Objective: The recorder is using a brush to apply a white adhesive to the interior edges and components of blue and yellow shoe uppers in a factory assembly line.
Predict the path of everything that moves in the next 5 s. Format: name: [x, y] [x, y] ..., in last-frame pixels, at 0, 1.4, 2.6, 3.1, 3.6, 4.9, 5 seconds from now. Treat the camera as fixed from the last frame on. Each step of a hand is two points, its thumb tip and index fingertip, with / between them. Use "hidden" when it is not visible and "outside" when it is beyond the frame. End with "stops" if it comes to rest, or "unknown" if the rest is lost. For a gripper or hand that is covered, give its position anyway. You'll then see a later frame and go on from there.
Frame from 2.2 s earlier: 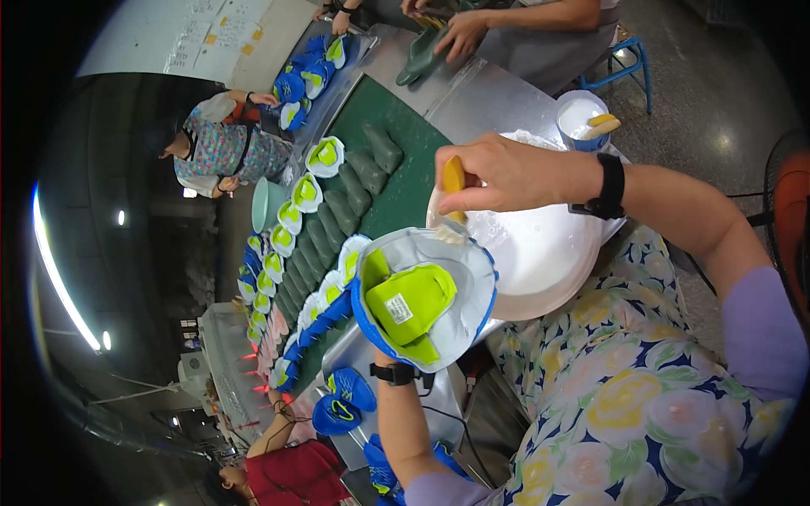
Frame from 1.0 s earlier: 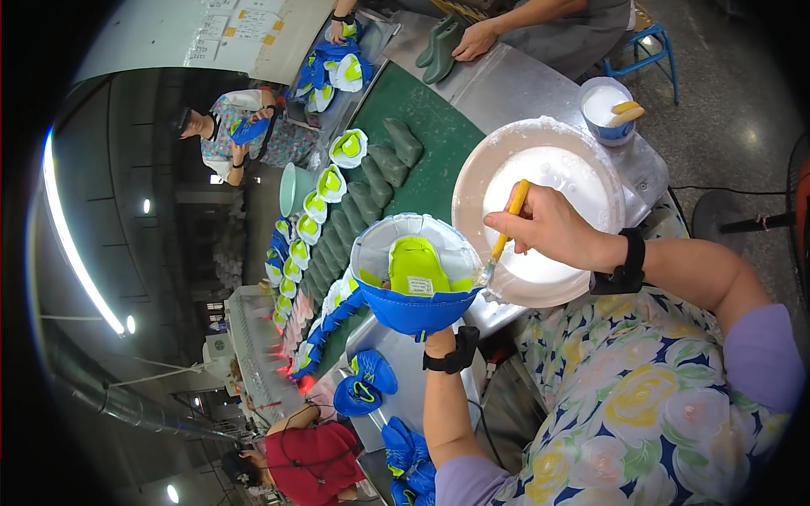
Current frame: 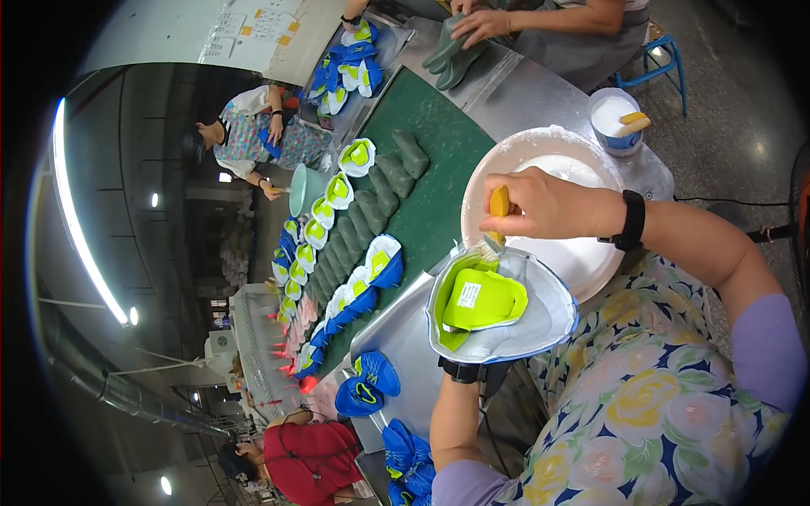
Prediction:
yellow-handled brush: [497, 220] [537, 211] [531, 210] [554, 182] [522, 140] [495, 225] [512, 202]
blue and lime shoe upper: [500, 304] [428, 263] [380, 249] stops
blue and lime shoe upper: [377, 372] [377, 372] [421, 351] [417, 311] [454, 248] [509, 284] [504, 281]
left hand: [439, 288]/[468, 260] [423, 277]/[421, 265] [419, 350]/[410, 355] [386, 316]/[379, 301] [418, 265]/[394, 241] [482, 264]/[494, 241] [474, 262]/[486, 238]
right hand: [490, 231]/[500, 210] [530, 197]/[543, 197] [527, 217]/[536, 207] [552, 203]/[554, 180] [506, 157]/[529, 139] [495, 250]/[501, 220] [502, 229]/[512, 201]

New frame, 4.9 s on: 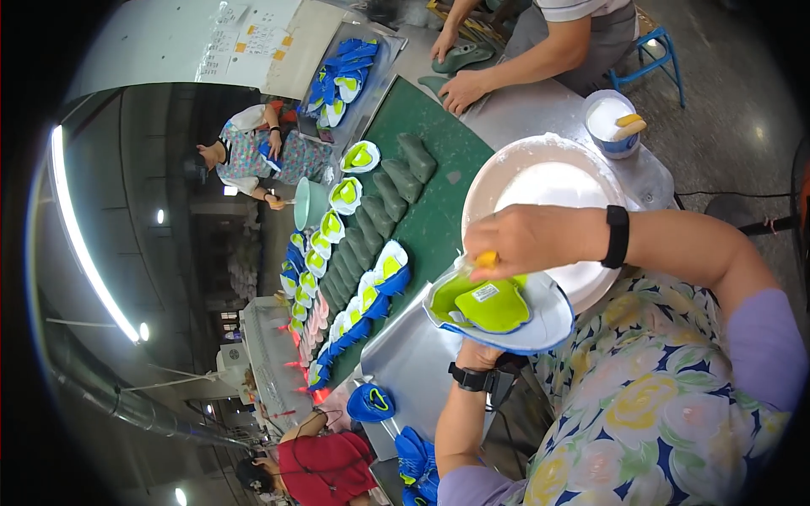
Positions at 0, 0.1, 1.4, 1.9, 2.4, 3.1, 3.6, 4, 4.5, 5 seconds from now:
yellow-handled brush: [478, 262] [494, 239] [557, 213] [590, 199] [587, 187] [567, 218] [556, 212] [530, 258] [511, 215] [538, 257]
blue and lime shoe upper: [392, 267] [392, 267] [392, 267] [372, 278] [365, 295] stops
blue and lime shoe upper: [500, 307] [495, 304] [413, 263] [401, 253] stops
blue and lime shoe upper: [371, 402] [371, 402] [371, 402] [371, 402] [369, 402] [429, 358] [402, 344] [446, 316] [473, 310] [429, 306]
left hand: [476, 288]/[487, 265] [468, 287]/[479, 263] [411, 276]/[409, 269] [401, 281]/[389, 279] [406, 392]/[398, 388] [447, 362]/[434, 346] [423, 336]/[410, 325] [470, 318]/[455, 298] [449, 316]/[435, 290] [395, 320]/[390, 292]
right hand: [479, 285]/[484, 257] [486, 265]/[495, 237] [551, 203]/[561, 196] [583, 181]/[590, 180] [578, 166]/[586, 167] [560, 194]/[568, 194] [543, 194]/[544, 195] [492, 263]/[516, 267] [511, 246]/[524, 222] [540, 268]/[537, 255]

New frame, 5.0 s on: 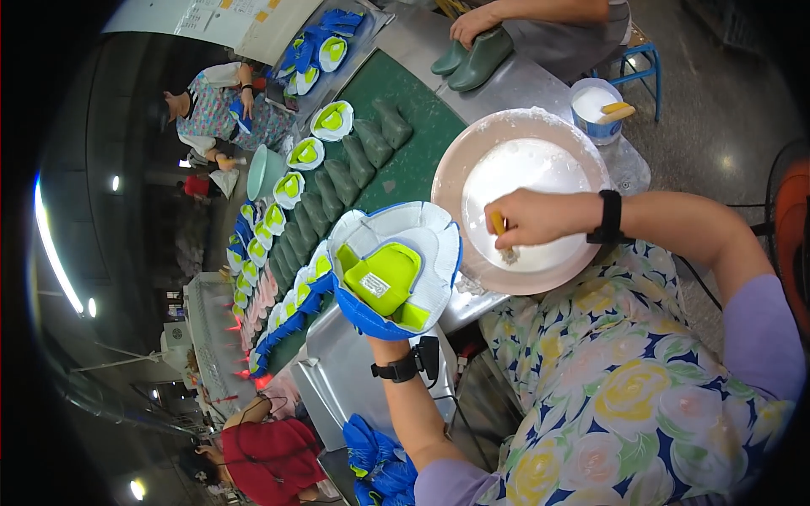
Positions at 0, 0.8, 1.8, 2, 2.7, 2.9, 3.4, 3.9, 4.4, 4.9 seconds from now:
yellow-handled brush: [502, 235] [508, 153] [510, 177] [498, 232] [509, 193] [491, 182] [472, 183] [557, 168] [582, 160] [562, 195]
blue and lime shoe upper: [395, 269] [438, 234] [436, 246] [443, 250] [470, 269] [466, 268] [460, 260] [374, 222] [360, 222] [360, 222]
left hand: [352, 291]/[347, 263] [387, 247]/[377, 215] [385, 240]/[397, 217] unknown
right hand: [504, 246]/[502, 234] [509, 160]/[513, 141] [512, 190]/[512, 167] [509, 251]/[497, 224] [513, 205]/[508, 187] [505, 196]/[495, 181] [484, 191]/[483, 173] [563, 165]/[560, 148] [592, 146]/[585, 137] [571, 182]/[561, 173]

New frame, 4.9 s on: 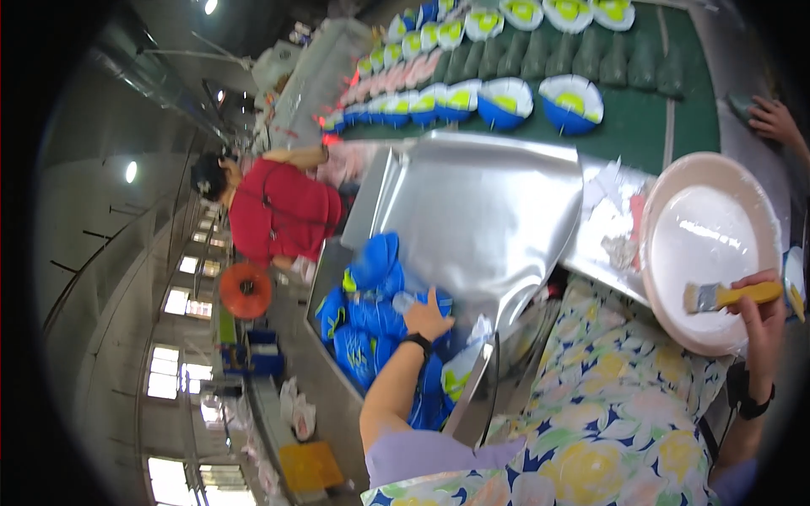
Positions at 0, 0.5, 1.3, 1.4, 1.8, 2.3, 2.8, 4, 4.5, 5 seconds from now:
yellow-handled brush: [732, 296] [725, 296] [710, 268] [731, 257] [761, 219] [727, 232] [713, 249] [736, 261] [748, 237] [754, 270]
blue and lime shoe upper: [427, 307] [495, 208] [492, 203] [522, 211] [647, 207] [656, 183] [635, 176] [646, 261] [644, 244] [594, 134]
left hand: [447, 319]/[424, 289] [477, 229]/[469, 207] [457, 170]/[477, 156] [487, 170]/[515, 161] [633, 164]/[640, 141] [664, 239]/[630, 133] [641, 205]/[624, 135] [636, 189]/[654, 190] [618, 172]/[637, 169] [577, 129]/[571, 115]
right hand: [745, 299]/[746, 284] [736, 300]/[744, 287] [707, 276]/[711, 263] [723, 267]/[728, 254] [758, 223]/[765, 216] [736, 225]/[733, 228] [721, 243]/[719, 239] [735, 269]/[737, 257] [744, 248]/[752, 237] [760, 274]/[763, 267]

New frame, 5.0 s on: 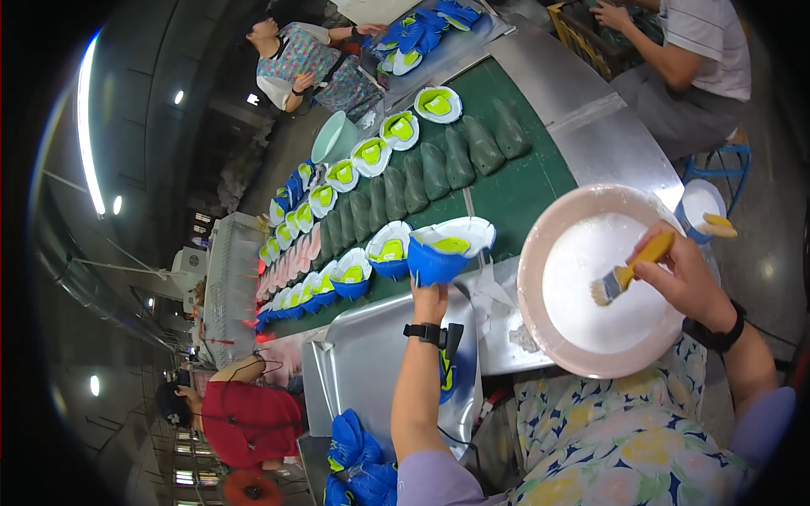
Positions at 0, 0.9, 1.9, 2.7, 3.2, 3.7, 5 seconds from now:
yellow-handled brush: [632, 268] [649, 295] [608, 240] [611, 252] [596, 275] [632, 292] [607, 286]
blue and lime shoe upper: [449, 250] [394, 241] stops
blue and lime shoe upper: [447, 374] [447, 374] hidden hidden hidden hidden [550, 341]
left hand: [432, 257]/[424, 246] [398, 331]/[397, 317] unknown
right hand: [639, 266]/[641, 255] [657, 292]/[654, 277] [612, 253]/[613, 232] [610, 252]/[619, 243] [596, 270]/[603, 266] [632, 310]/[636, 287] [608, 310]/[610, 289]

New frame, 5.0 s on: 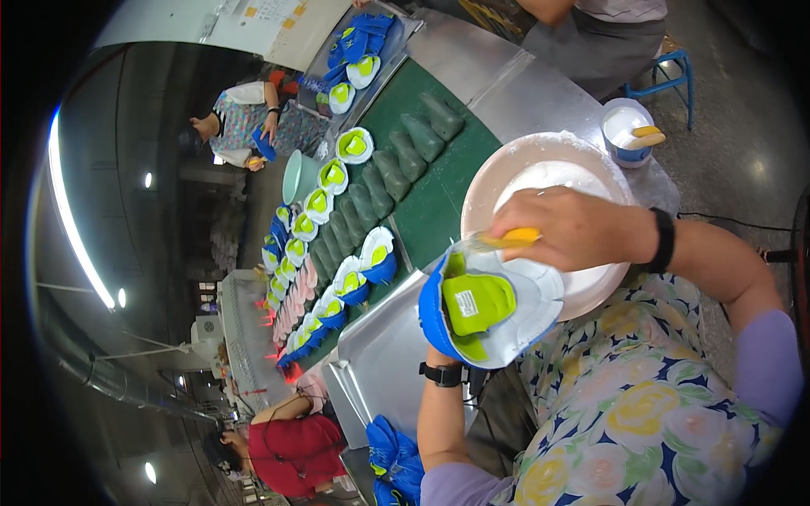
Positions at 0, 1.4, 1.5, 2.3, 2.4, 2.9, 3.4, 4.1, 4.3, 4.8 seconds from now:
yellow-handled brush: [506, 239] [595, 227] [590, 231] [608, 225] [610, 222] [590, 231] [590, 241] [606, 253] [601, 267] [529, 242]
blue and lime shoe upper: [490, 301] [385, 250] stops
blue and lime shoe upper: hidden hidden hidden [375, 379] [366, 363] [367, 359] [367, 359] [367, 359] [424, 312] [353, 303]
blue and lime shoe upper: hidden hidden hidden hidden hidden [414, 461] [389, 339] [389, 339] [389, 339] hidden
blue and lime shoe upper: hidden [482, 463] [482, 463] [482, 463] [482, 463] [482, 463] [505, 455] [424, 354] stops
left hand: [447, 292]/[453, 261] [350, 429]/[340, 429] [359, 449]/[348, 451] [377, 412]/[379, 414] [394, 421]/[389, 422] [434, 459]/[422, 452] [499, 467]/[500, 461] [436, 308]/[423, 303] [428, 289]/[411, 289] [340, 295]/[341, 277]
right hand: [515, 259]/[509, 240] [593, 188]/[597, 187] [592, 196]/[594, 191] [619, 208]/[612, 202] [618, 203]/[611, 200] [595, 209]/[589, 207] [593, 221]/[589, 217] [615, 244]/[610, 233] [608, 259]/[605, 245] [533, 250]/[533, 235]

